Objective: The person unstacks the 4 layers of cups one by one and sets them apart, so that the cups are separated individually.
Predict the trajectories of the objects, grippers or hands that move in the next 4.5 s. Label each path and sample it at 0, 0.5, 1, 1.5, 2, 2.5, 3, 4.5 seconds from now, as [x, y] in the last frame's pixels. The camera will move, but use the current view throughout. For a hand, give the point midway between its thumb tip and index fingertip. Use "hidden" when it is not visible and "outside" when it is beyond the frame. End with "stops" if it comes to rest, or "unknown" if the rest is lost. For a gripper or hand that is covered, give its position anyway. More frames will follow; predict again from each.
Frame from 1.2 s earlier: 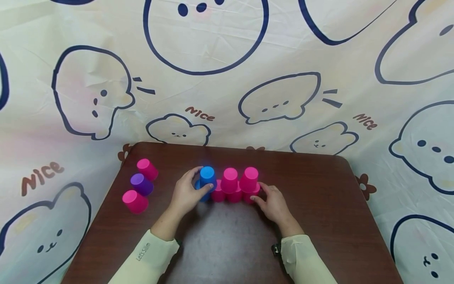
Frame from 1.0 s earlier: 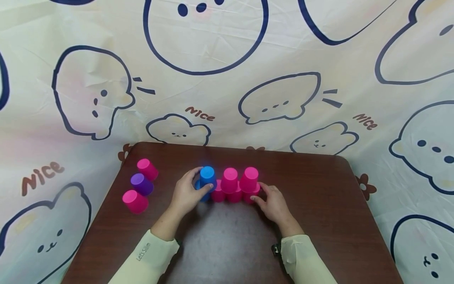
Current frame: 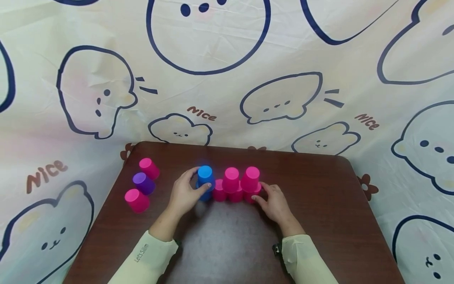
blue plastic cup: [206, 176] [203, 176] [197, 177] [191, 179] [185, 181] [182, 184] [177, 188] [164, 205]
left hand: [200, 176] [197, 177] [190, 177] [184, 179] [178, 181] [175, 184] [171, 188] [157, 205]

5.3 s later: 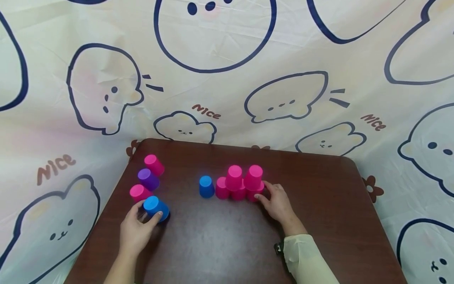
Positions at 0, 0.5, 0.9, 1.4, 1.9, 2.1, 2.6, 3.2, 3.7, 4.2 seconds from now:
blue plastic cup: [155, 207] [147, 210] [142, 211] [137, 210] stops
left hand: [148, 207] [140, 209] [134, 210] [127, 210] [124, 209] [124, 209] [125, 211] [126, 212] [126, 210] [125, 203]

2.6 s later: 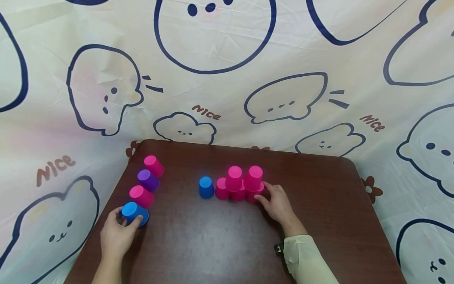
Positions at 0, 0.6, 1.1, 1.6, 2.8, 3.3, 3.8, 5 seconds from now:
left hand: [124, 212] [125, 213] [126, 211] [124, 204] [156, 178] [180, 167] [194, 164] [215, 165]

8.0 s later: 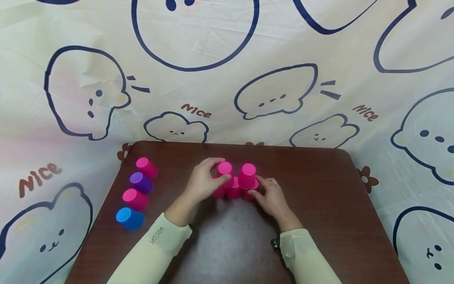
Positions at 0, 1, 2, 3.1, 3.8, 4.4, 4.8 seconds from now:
pink plastic cup: [225, 172] [213, 169] [201, 166] [190, 163] [184, 162] [179, 164] [176, 165]
left hand: [223, 169] [208, 164] [196, 160] [184, 156] [178, 156] [173, 158] [169, 158]

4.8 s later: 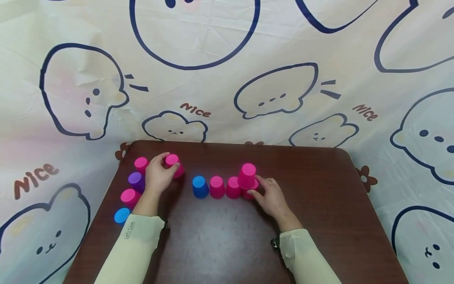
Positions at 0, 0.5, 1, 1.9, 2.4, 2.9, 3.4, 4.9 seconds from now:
left hand: [168, 158] [165, 160] [163, 159] [159, 160] [159, 158] [160, 155] [166, 153] [194, 156]

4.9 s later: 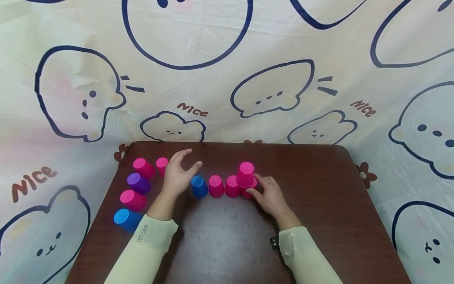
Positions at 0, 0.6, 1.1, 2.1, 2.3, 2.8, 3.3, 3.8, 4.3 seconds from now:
left hand: [192, 156] [202, 158] [211, 162] [227, 165] [231, 165] [234, 168] [239, 170] [242, 170] [243, 170]

